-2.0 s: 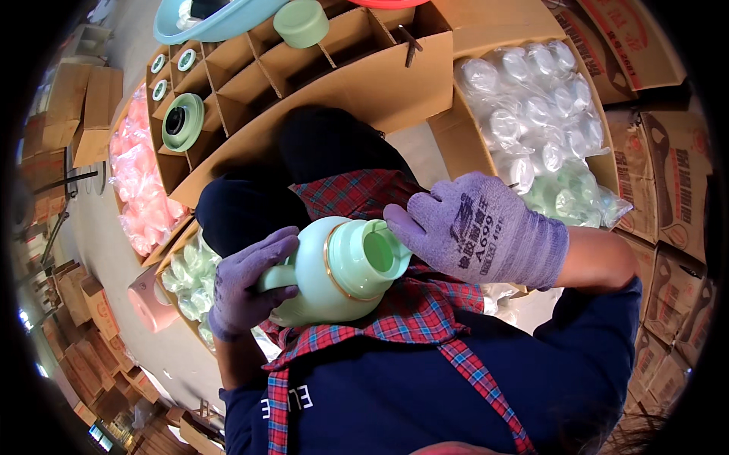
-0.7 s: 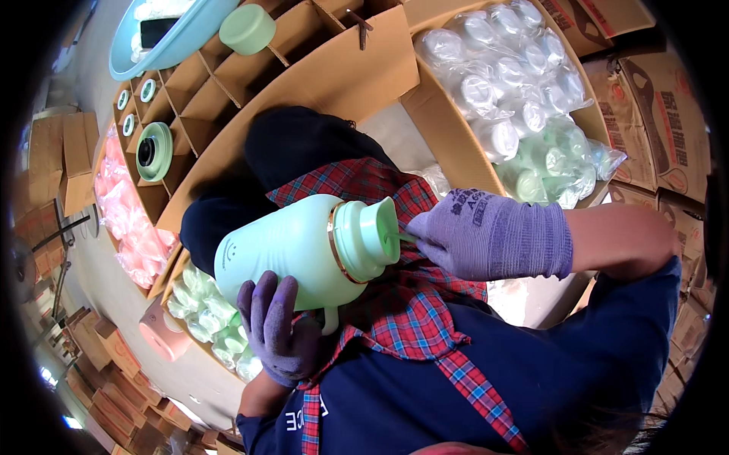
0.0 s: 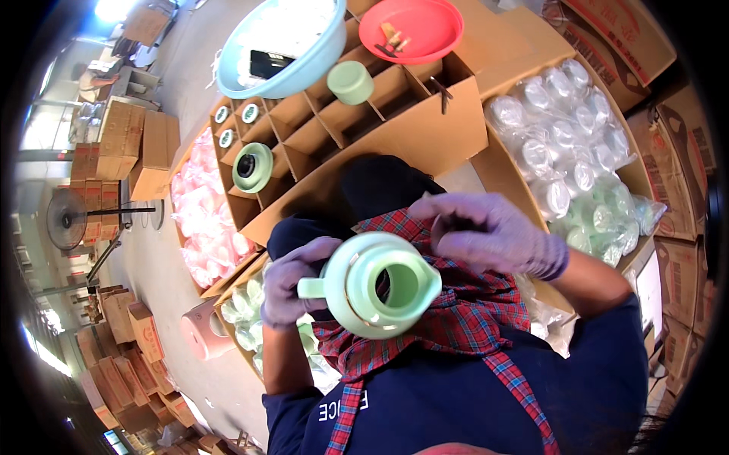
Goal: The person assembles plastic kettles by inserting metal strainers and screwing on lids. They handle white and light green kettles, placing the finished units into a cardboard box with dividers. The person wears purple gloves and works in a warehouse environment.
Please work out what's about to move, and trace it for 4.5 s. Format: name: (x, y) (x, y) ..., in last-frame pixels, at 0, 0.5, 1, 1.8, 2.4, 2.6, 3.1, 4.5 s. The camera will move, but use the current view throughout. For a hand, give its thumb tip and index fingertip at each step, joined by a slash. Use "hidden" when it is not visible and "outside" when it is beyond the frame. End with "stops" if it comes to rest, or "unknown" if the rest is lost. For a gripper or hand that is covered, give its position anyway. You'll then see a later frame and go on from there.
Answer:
light green kettle body: (374, 284) (378, 310) (383, 308) (388, 306) (388, 307) (381, 305) (387, 287) (307, 217)
thin metal blade tool: hidden hidden (440, 231) (473, 217) (481, 233) (435, 295) hidden (437, 42)
left hand: (332, 304)/(320, 285) (334, 275)/(354, 271) (361, 263)/(376, 259) (360, 267)/(383, 263) (345, 284)/(376, 266) (335, 288)/(369, 262) (340, 291)/(344, 274) (296, 261)/(275, 253)
right hand: (448, 245)/(422, 219) (422, 305)/(390, 282) (412, 290)/(402, 274) (437, 272)/(426, 253) (461, 270)/(463, 255) (450, 289)/(456, 271) (404, 263)/(386, 236) (406, 44)/(403, 30)

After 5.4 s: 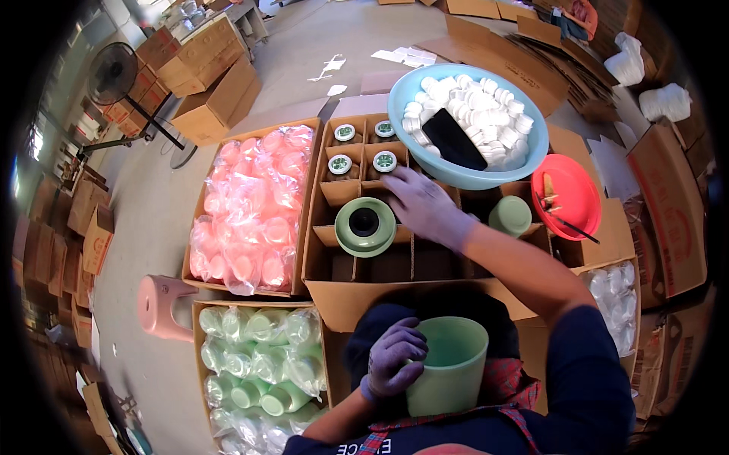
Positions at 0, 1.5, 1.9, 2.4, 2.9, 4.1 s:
light green kettle body: (444, 366) (480, 410) (498, 424) (543, 420) (532, 392) (479, 385)
silver glass liner: (384, 164) (524, 297) (529, 352) (528, 412) (497, 382) (481, 369)
round green base with black center: (364, 226) (364, 226) (364, 226) (364, 226) (364, 226) (438, 250)
left hand: (422, 365)/(422, 355) (435, 408)/(411, 344) outside/(403, 394) (519, 452)/(550, 414) (491, 426)/(491, 380) (474, 304)/(437, 221)
right hand: (397, 197)/(391, 181) (555, 289)/(544, 243) (521, 398)/(521, 372) (538, 362)/(532, 335) (584, 367)/(557, 344) (463, 289)/(482, 238)

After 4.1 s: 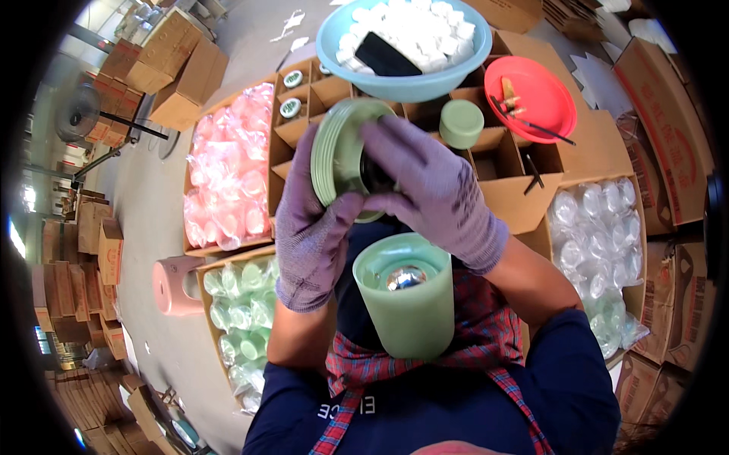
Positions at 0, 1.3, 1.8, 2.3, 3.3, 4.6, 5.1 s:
light green kettle body: (407, 298) (403, 299) (396, 299) (396, 303) (446, 343) (431, 333) (427, 364)
round green base with black center: (355, 159) (401, 258) (399, 257) (398, 261) (469, 339) (443, 304) (464, 368)
dark pronged metal wrench: (533, 175) (533, 175) (533, 175) (533, 175) (533, 175) (537, 180) (491, 386)
left hand: (365, 199)/(325, 128) (352, 249)/(351, 223) (364, 263)/(370, 233) (365, 257)/(373, 224) (414, 309)/(418, 308) (394, 271)/(405, 277) (454, 305)/(463, 306)
right hand: (372, 191)/(374, 133) (428, 343)/(412, 269) (424, 370)/(408, 278) (418, 339)/(414, 241) (477, 351)/(471, 323) (530, 171)/(537, 164) (503, 398)/(500, 390)

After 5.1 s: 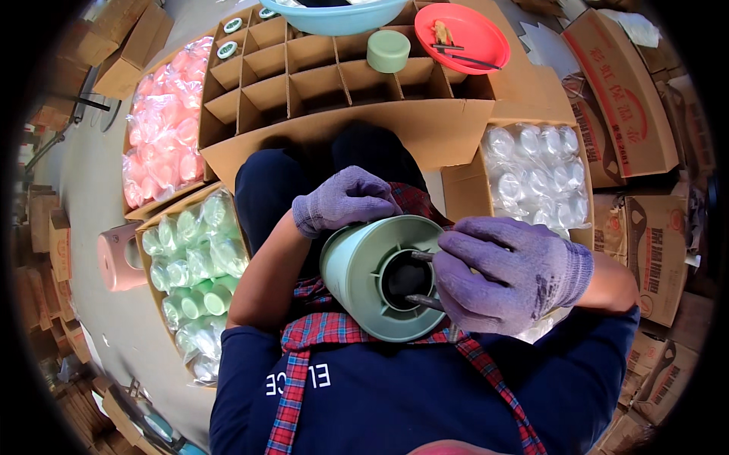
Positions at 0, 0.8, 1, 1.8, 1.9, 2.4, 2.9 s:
light green kettle body: (359, 273) (323, 206) (332, 192) (330, 193) (325, 191) (328, 187) (337, 193)
round green base with black center: (402, 280) (311, 155) (315, 131) hidden hidden hidden hidden
dark pronged metal wrench: (433, 279) (533, 113) (489, 87) (472, 88) (470, 88) (460, 89) (460, 89)
left hand: (382, 209)/(393, 214) (276, 212)/(275, 194) (279, 243)/(294, 217) (285, 218)/(296, 204) (279, 216)/(294, 200) (284, 211)/(296, 215) (300, 211)/(306, 209)
right hand: (451, 302)/(445, 287) (543, 116)/(532, 110) (481, 95)/(486, 92) (382, 66)/(385, 29) (385, 20)/(393, 10) outside (346, 128)/(324, 124)

